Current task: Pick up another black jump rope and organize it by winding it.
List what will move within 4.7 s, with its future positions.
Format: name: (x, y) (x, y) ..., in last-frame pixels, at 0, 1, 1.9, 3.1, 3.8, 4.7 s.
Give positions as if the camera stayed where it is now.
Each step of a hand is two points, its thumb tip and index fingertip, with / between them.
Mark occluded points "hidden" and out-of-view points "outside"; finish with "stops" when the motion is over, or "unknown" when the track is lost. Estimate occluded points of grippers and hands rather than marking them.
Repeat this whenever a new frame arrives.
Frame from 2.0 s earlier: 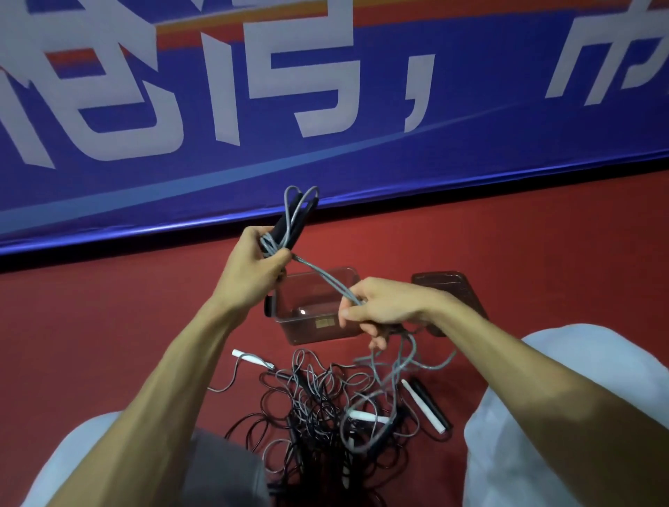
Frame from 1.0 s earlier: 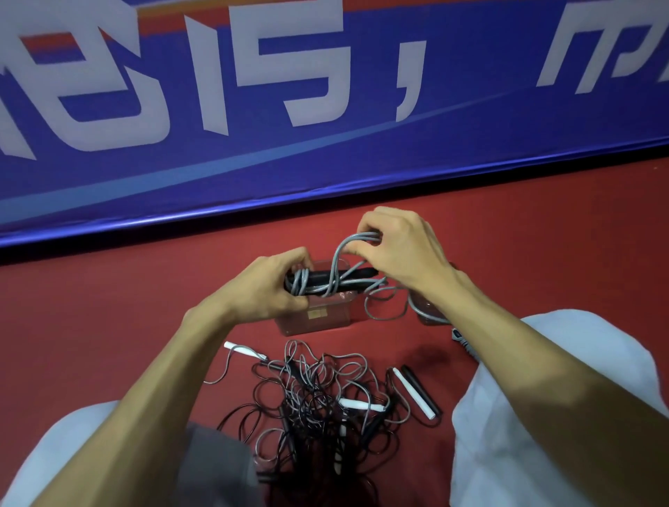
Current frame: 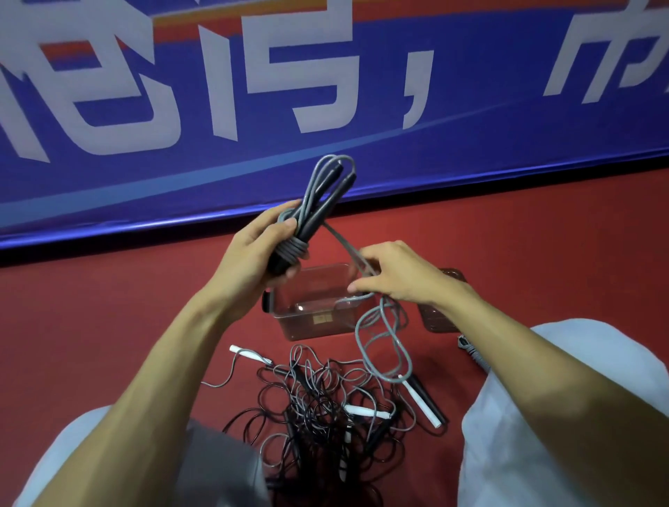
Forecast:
jump rope with black handles and gray cord: (303, 230) (160, 208) (263, 215) (346, 307) (312, 243) (329, 293)
left hand: (299, 219)/(311, 207) (153, 208)/(159, 219) (260, 213)/(255, 226) (363, 333)/(344, 307) (302, 233)/(316, 214) (324, 309)/(313, 285)
right hand: (347, 287)/(367, 282) (377, 312)/(372, 314) (335, 304)/(347, 319) (346, 248)/(361, 246) (341, 243)/(337, 271) (347, 280)/(334, 282)

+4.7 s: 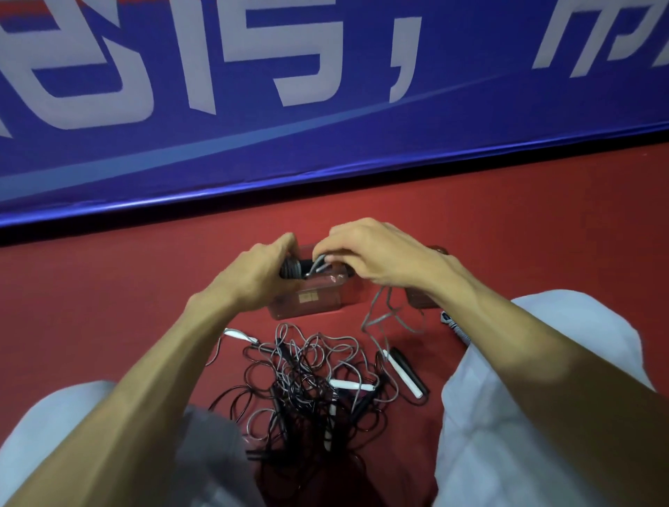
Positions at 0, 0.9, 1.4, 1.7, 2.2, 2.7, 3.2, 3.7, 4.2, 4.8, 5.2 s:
jump rope with black handles and gray cord: (307, 269) (305, 229) (284, 218) (300, 255) (323, 276) (310, 238) (289, 226) (268, 225) (309, 273) (244, 212) (242, 213)
left hand: (304, 285)/(291, 261) (301, 217)/(307, 200) (294, 221)/(278, 222) (300, 266)/(291, 241) (341, 291)/(312, 280) (318, 226)/(313, 207) (295, 216)/(294, 219) (284, 233)/(261, 218) (319, 288)/(315, 263) (234, 183)/(253, 200) (238, 194)/(247, 199)
right hand: (325, 255)/(312, 257) (324, 234)/(318, 245) (325, 275)/(325, 272) (328, 261)/(329, 271) (324, 243)/(332, 235) (333, 219)/(341, 250) (314, 256)/(300, 241) (320, 298)/(313, 275) (323, 237)/(325, 234) (335, 249)/(337, 232) (322, 257)/(322, 261)

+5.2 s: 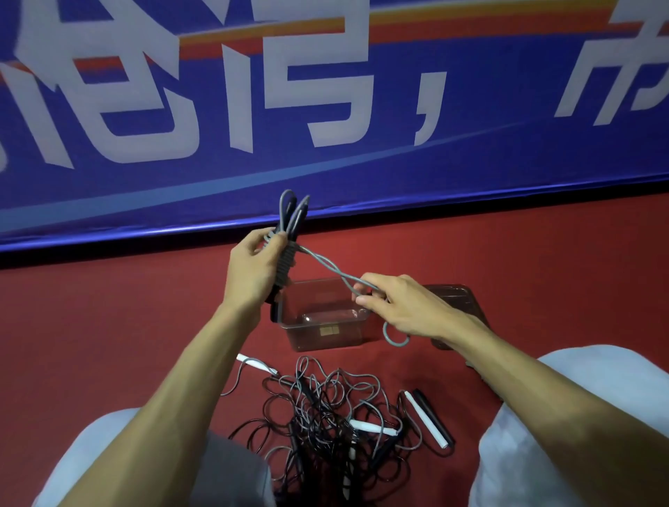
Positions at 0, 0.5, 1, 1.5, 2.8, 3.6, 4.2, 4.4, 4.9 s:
jump rope with black handles and gray cord: (284, 251) (320, 279) (357, 318) (320, 269) (337, 310) (336, 266) (324, 266) (325, 271) (332, 289)
left hand: (282, 233)/(289, 239) (325, 291)/(320, 267) (376, 334)/(344, 313) (327, 245)/(335, 226) (343, 324)/(341, 297) (354, 268)/(351, 227) (339, 265)/(334, 250) (338, 272)/(329, 251) (344, 278)/(352, 279)
right hand: (356, 295)/(356, 299) (346, 301)/(355, 301) (364, 266)/(366, 268) (359, 281)/(373, 289) (350, 291)/(347, 290) (371, 256)/(374, 283) (358, 288)/(351, 303) (358, 294)/(356, 299) (366, 268)/(360, 258)

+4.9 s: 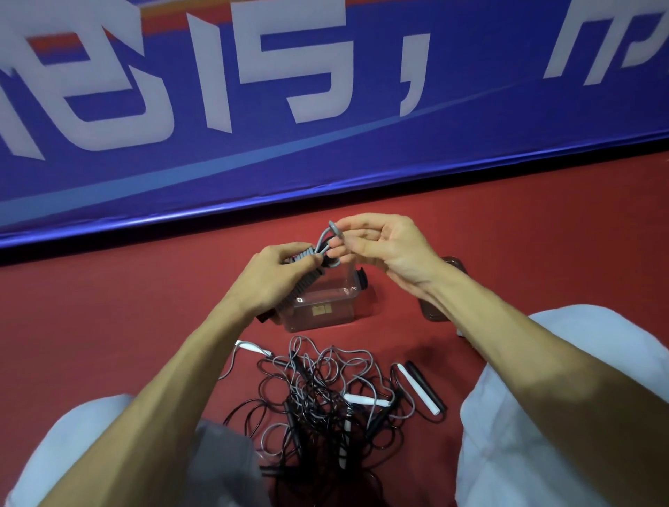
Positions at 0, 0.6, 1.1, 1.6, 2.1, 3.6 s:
jump rope with black handles and gray cord: (308, 267) (308, 273) (322, 276) (329, 257) (323, 260) (338, 260)
left hand: (321, 254)/(330, 255) (318, 237)/(326, 256) (338, 252)/(347, 255) (341, 256)/(334, 230) (339, 264)/(332, 238) (332, 237)/(351, 229)
right hand: (342, 242)/(335, 232) (349, 223)/(353, 218) (349, 240)/(361, 244) (346, 250)/(364, 244) (333, 240)/(342, 238) (366, 226)/(368, 226)

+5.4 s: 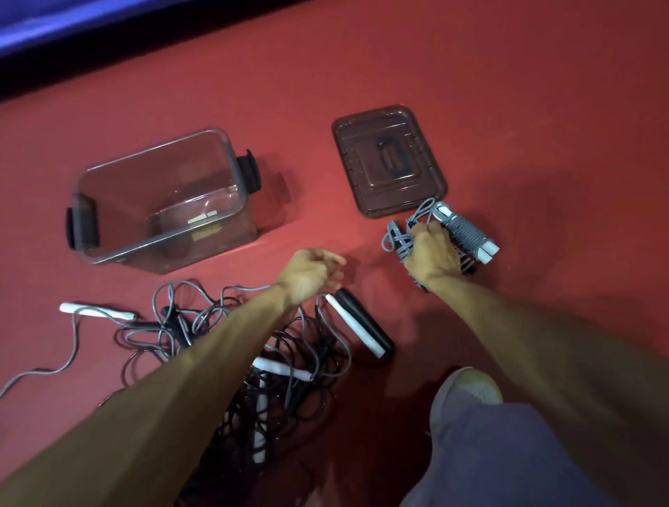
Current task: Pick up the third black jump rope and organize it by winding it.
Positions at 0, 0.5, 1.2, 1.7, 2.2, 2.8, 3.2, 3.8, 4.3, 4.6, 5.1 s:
all-black jump rope: (365, 319) (338, 310) (269, 288) hidden hidden hidden hidden hidden hidden hidden hidden
left hand: (328, 270)/(344, 268) (287, 291)/(300, 285) (201, 229)/(198, 249) unknown

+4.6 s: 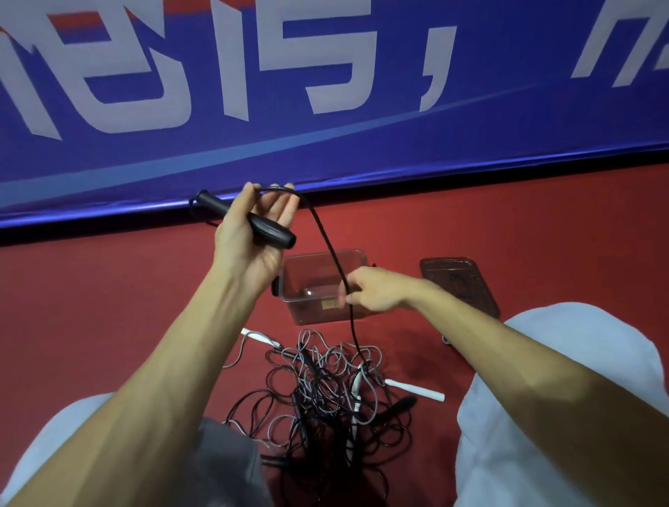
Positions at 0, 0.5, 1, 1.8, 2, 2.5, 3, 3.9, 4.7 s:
all-black jump rope: (248, 220) (267, 232) (331, 265) (269, 215) (251, 212) (267, 217) (331, 276) (267, 203) (299, 243)
left hand: (257, 183)/(265, 190) (266, 197)/(289, 200) (359, 251)/(372, 256) (289, 185)/(299, 180) (262, 176)/(270, 170) (278, 184)/(297, 184) (362, 283)/(373, 283) (296, 174)/(298, 174) (328, 241)/(334, 232)
right hand: (349, 294)/(340, 306) (372, 208)/(364, 201) (390, 195)/(391, 191) (352, 300)/(342, 302) (359, 296)/(343, 302) (352, 221)/(356, 218) (396, 186)/(399, 186) (349, 262)/(330, 250) (362, 188)/(367, 183)

